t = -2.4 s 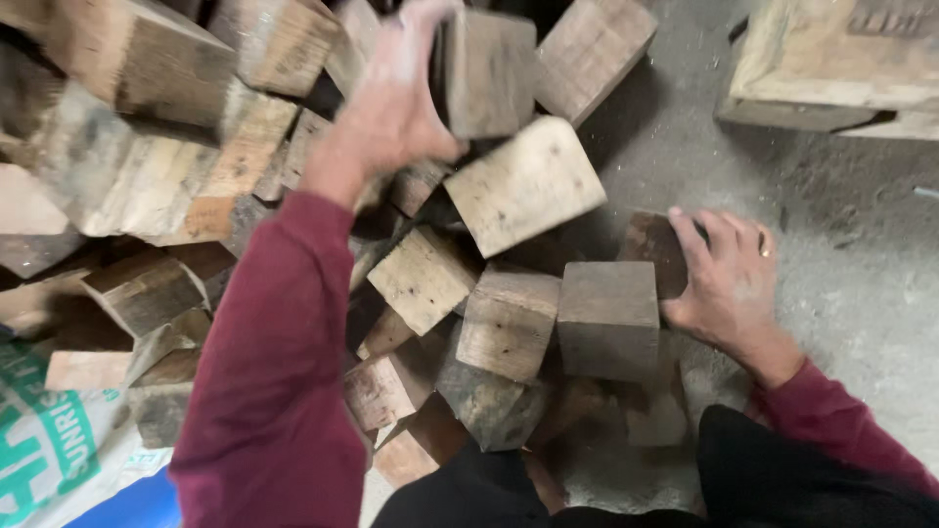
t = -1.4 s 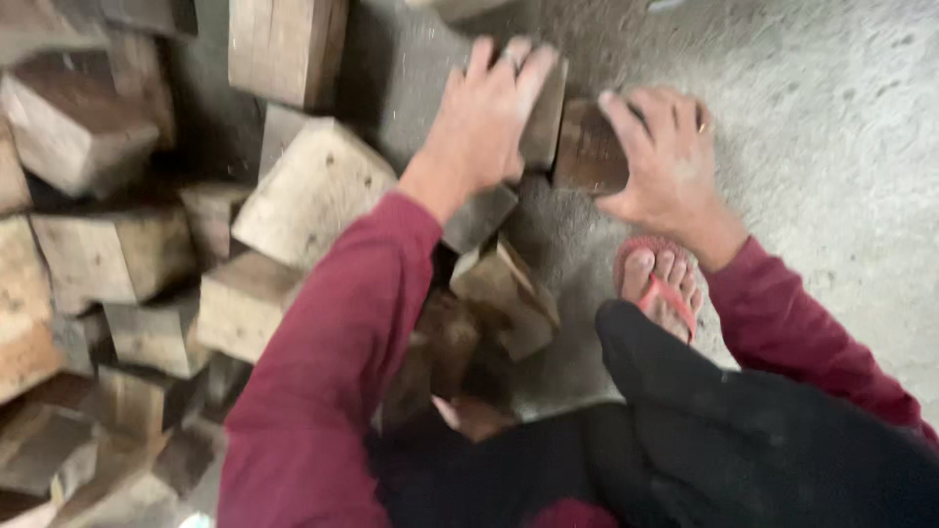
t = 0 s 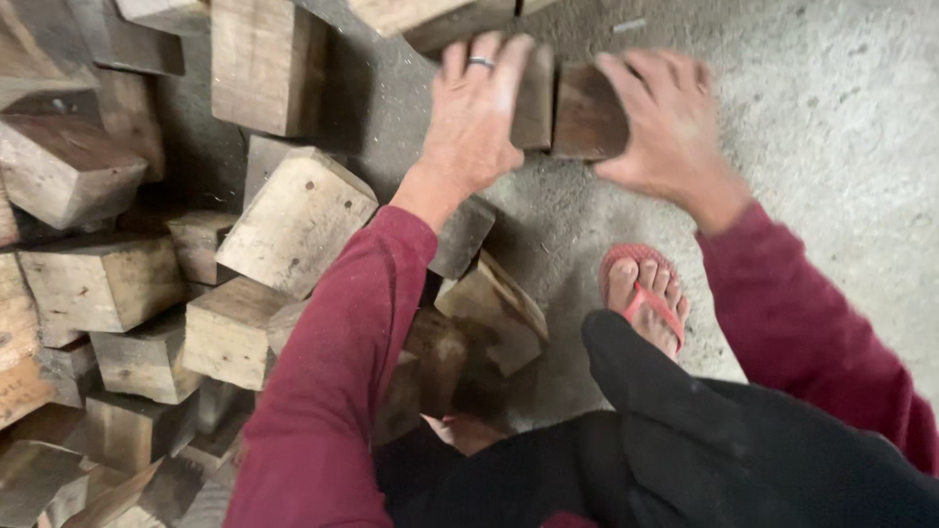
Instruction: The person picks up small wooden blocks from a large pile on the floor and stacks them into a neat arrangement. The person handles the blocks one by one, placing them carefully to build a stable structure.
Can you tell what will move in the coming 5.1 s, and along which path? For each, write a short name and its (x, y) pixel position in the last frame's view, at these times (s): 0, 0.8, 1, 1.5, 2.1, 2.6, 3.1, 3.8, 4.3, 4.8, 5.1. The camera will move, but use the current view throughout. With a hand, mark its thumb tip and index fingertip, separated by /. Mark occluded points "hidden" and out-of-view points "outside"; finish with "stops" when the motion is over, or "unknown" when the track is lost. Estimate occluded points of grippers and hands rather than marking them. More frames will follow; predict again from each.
dark brown wooden block: (593, 111) (615, 106) (607, 112) (617, 122) (598, 149) (602, 128) (589, 155) (593, 138) (593, 137) (585, 121) (445, 197)
grey-tan wooden cube: (528, 98) (491, 101) (504, 97) (529, 123) (527, 156) (522, 140) (514, 154) (538, 48) outside hidden hidden
left hand: (510, 158)/(517, 43) (504, 162)/(444, 49) (499, 179)/(448, 62) (509, 174)/(482, 71) (489, 111)/(485, 101) (465, 106)/(469, 110) (468, 97)/(461, 94) (550, 126)/outside outside unknown
right hand: (603, 166)/(605, 68) (617, 161)/(634, 62) (626, 163)/(631, 72) (617, 160)/(630, 73) (614, 191)/(613, 92) (609, 185)/(609, 88) (602, 193)/(590, 98) (602, 182)/(597, 84) (606, 189)/(597, 87) (590, 174)/(582, 68) (497, 249)/(418, 146)

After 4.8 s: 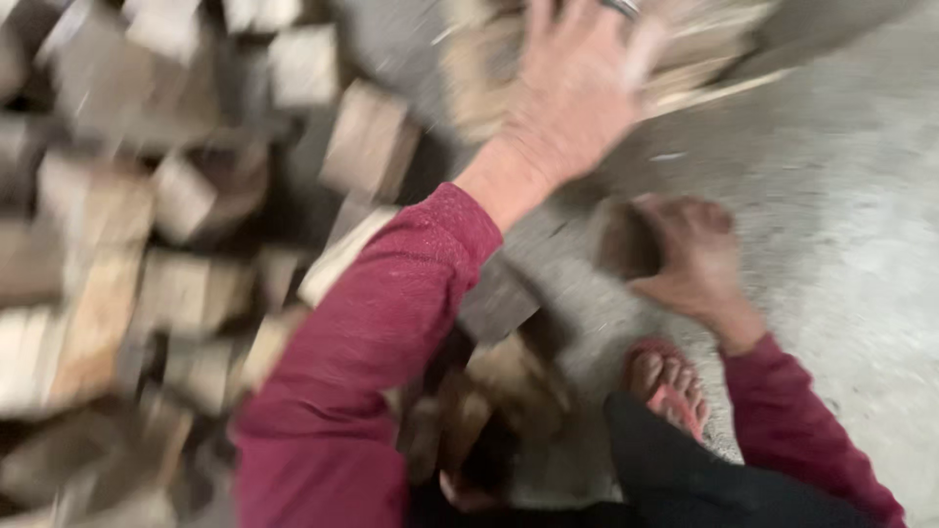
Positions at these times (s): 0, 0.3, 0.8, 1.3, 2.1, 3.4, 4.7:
dark brown wooden block: (631, 239) (516, 267) (240, 441) (259, 439) (291, 414) (311, 419) (726, 269)
light orange wooden block with a knot: hidden hidden hidden hidden hidden outside (600, 299)
right hand: (627, 281)/(637, 201) (543, 318)/(512, 224) (333, 418)/(200, 398) (320, 440)/(209, 420) (344, 422)/(247, 391) (361, 420)/(263, 399) (732, 325)/(744, 230)

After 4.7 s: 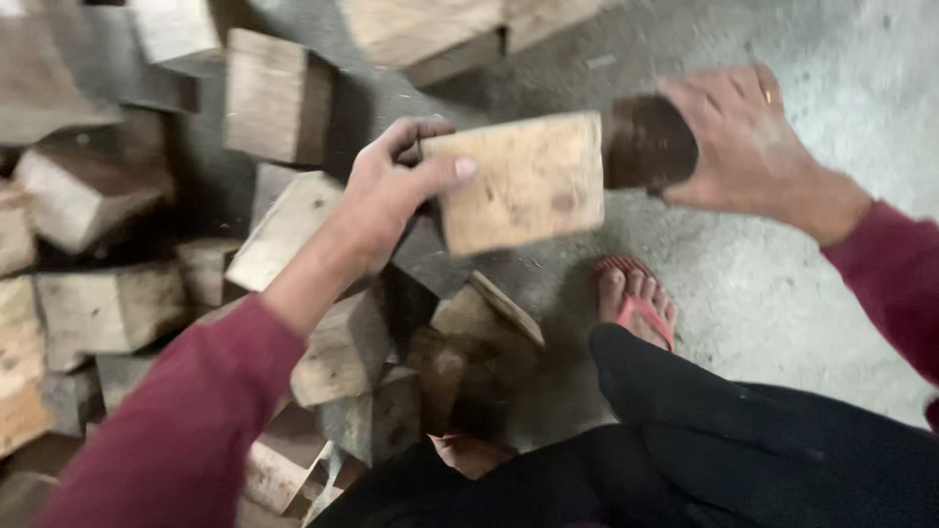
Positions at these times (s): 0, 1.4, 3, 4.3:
dark brown wooden block: (651, 142) (686, 136) hidden hidden
light orange wooden block with a knot: (516, 182) outside outside hidden
left hand: (463, 177)/(450, 139) outside outside (448, 418)/(440, 386)
right hand: (663, 203)/(664, 94) (691, 178)/(702, 85) (729, 62)/outside (471, 311)/(450, 249)

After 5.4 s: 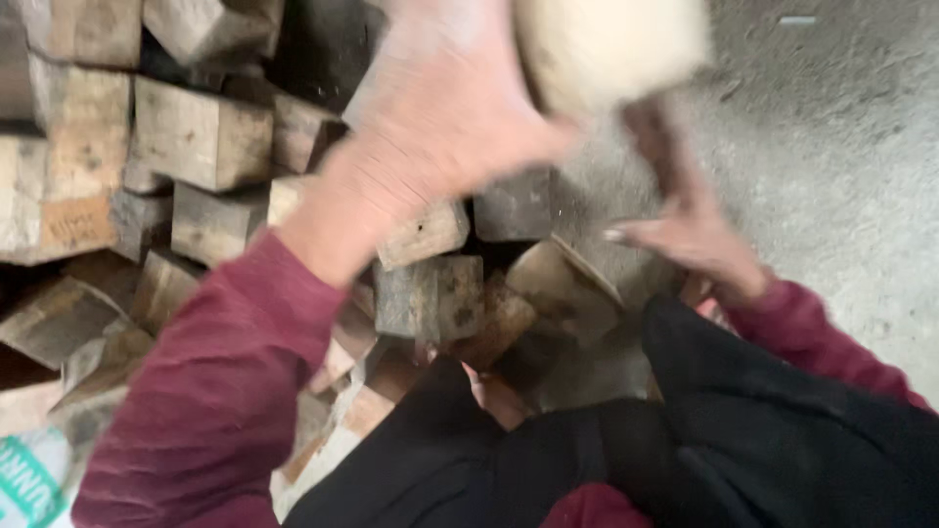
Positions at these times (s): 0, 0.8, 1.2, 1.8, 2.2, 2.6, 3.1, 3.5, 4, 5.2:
pale scratched wooden block with nail holes: hidden (646, 138) (673, 141) (673, 141) (673, 141) (664, 150) (575, 149) stops
dark grey wooden block: (515, 202) (521, 196) (504, 156) (536, 73) (501, 47) (501, 47) (538, 54) (511, 19) hidden hidden
stained yellowish wooden block with a crack: (565, 289) (565, 289) (565, 289) (704, 256) (819, 183) (758, 175) (713, 142) (706, 142) (669, 111) (701, 141)
right hand: (604, 243)/(647, 128) (652, 180)/(671, 93) (565, 331)/(555, 234) (746, 320)/(765, 213) (787, 243)/(805, 178) (743, 220)/(807, 132) (715, 197)/(749, 92) (708, 202)/(731, 91) (679, 179)/(688, 59) unknown

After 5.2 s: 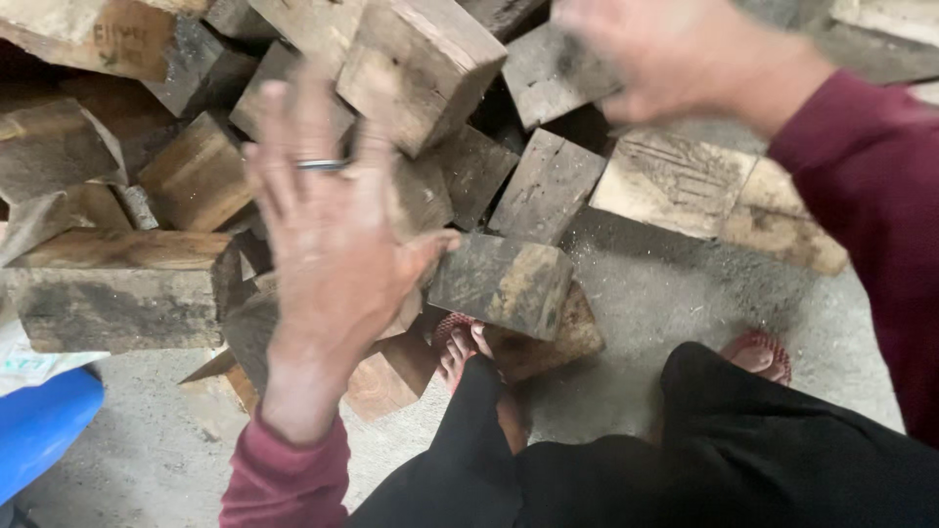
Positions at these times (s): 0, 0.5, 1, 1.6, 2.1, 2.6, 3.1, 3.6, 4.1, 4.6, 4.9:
pale scratched wooden block with nail holes: (675, 182) (675, 182) (675, 182) (688, 158) (668, 162) (678, 150) (665, 153) stops
light grey wooden block: hidden (615, 69) (870, 148) (842, 256) (821, 255) (839, 242) (913, 214) (562, 28) stops
mottled grey-green wooden block: (502, 285) (502, 285) (502, 285) (502, 285) (502, 285) (502, 285) (502, 285) (502, 285) (513, 273) outside (850, 298)
left hand: (470, 231)/(374, 79) (538, 298)/(503, 198) (551, 272)/(522, 172) (746, 255)/(870, 137) (726, 242)/(832, 137) (716, 244)/(829, 144) (673, 233)/(751, 173) (414, 257)/(385, 189) (487, 359)/(474, 339) (594, 335)/(609, 265) (668, 227)/(789, 133)

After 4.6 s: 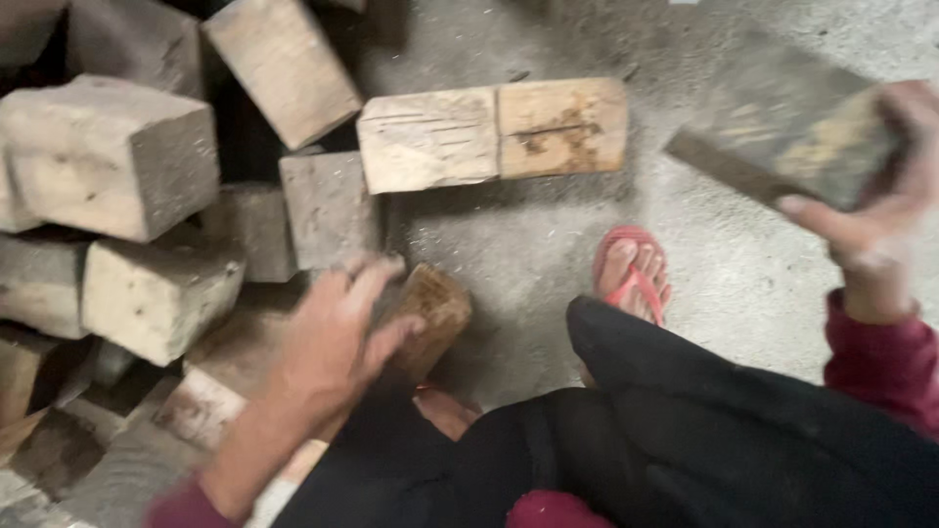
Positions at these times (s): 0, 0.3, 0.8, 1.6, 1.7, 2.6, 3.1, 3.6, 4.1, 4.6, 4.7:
pale scratched wooden block with nail holes: (428, 139) (428, 139) (475, 120) (575, 29) (571, 29) hidden hidden hidden hidden hidden hidden
stained yellowish wooden block with a crack: (562, 128) (562, 128) (584, 121) (695, 38) (689, 36) hidden hidden hidden hidden hidden hidden
mottled grey-green wooden block: (785, 129) (694, 160) (672, 144) (754, 70) (749, 67) hidden hidden hidden hidden hidden hidden
orange-brown wooden block with a dark knot: (428, 318) (428, 318) (428, 318) (428, 318) (428, 318) (447, 313) (515, 203) (526, 198) (511, 204) (495, 218) (495, 216)
pinkish wooden block: (205, 403) (205, 403) (205, 403) (205, 403) (205, 403) (205, 403) (258, 356) (384, 285) (399, 263) (413, 263) (415, 259)
left hand: (415, 324)/(395, 257) (457, 191)/(487, 63) (488, 161)/(499, 56) (588, 91)/(623, 15) (587, 93)/(618, 16) (395, 374)/(385, 361) (327, 335)/(276, 306) (454, 295)/(381, 259) (447, 258)/(410, 224) (445, 264)/(409, 222) (450, 267)/(405, 221)
right hand: (761, 214)/(858, 102) (718, 206)/(788, 96) (724, 174)/(767, 69) (783, 91)/(818, 34) (777, 83)/(812, 26) (475, 296)/(408, 294) (560, 216)/(497, 171) (561, 220)/(499, 173) (549, 227)/(494, 183) (519, 237)/(464, 199) (517, 237)/(465, 197)

